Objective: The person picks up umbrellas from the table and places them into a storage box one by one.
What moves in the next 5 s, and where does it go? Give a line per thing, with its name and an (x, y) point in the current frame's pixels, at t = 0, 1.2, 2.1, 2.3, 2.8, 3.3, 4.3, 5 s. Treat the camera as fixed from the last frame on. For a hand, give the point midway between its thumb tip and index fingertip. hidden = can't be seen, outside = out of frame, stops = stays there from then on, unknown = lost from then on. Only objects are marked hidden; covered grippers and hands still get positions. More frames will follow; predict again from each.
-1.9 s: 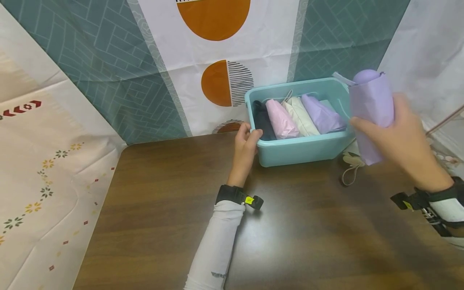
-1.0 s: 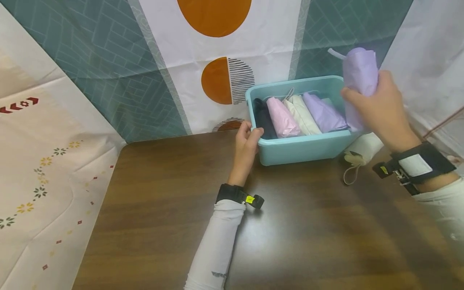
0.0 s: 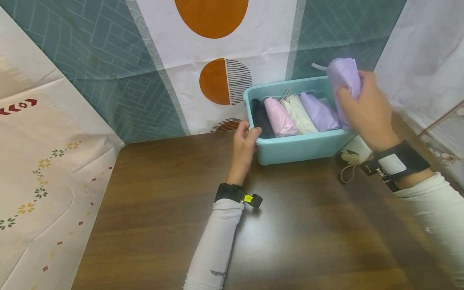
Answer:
purple folded umbrella: (346, 90) (340, 95) (333, 102) (332, 103) (339, 107) stops
cream folded umbrella: (359, 147) (359, 147) (359, 147) (359, 147) (359, 147) (359, 147) (362, 145) (354, 156)
right hand: (351, 78) (345, 84) (335, 96) (334, 98) (356, 88) (371, 107) (366, 145) (355, 156)

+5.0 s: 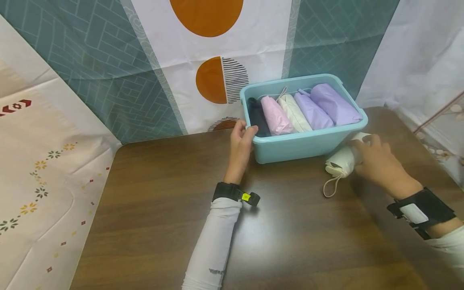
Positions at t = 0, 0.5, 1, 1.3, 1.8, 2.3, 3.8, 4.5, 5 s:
cream folded umbrella: (349, 153) (348, 156) (339, 175) (331, 176) (329, 166) (332, 166) (336, 168) stops
right hand: (352, 153) (343, 159) (333, 179) (324, 180) (328, 165) (333, 159) (333, 153) (332, 153) (340, 150)

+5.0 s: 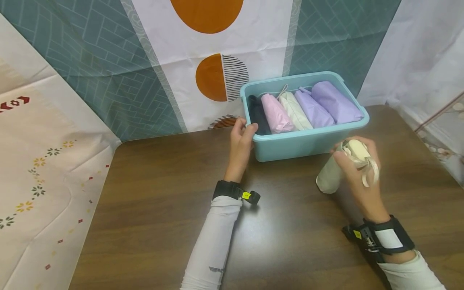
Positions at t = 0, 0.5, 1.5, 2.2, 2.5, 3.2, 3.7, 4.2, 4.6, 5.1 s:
cream folded umbrella: (339, 167) (337, 164) (340, 171) (333, 173) (327, 158) (279, 99) (279, 100) (279, 100) (273, 100) (267, 103)
right hand: (340, 149) (335, 149) (332, 159) (322, 160) (315, 143) (267, 83) (268, 86) (266, 88) (264, 88) (258, 90)

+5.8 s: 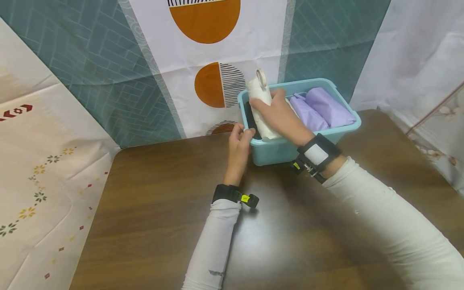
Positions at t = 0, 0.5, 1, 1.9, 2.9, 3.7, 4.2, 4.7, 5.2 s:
cream folded umbrella: (263, 108) (261, 105) (261, 112) (260, 116) stops
right hand: (259, 97) (253, 92) (255, 103) (260, 108) (260, 110) (262, 109) stops

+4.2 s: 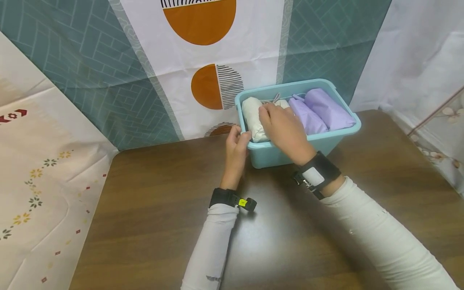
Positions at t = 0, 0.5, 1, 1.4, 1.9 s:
right hand: (259, 110) (260, 111) (261, 112) (261, 112) (272, 142)

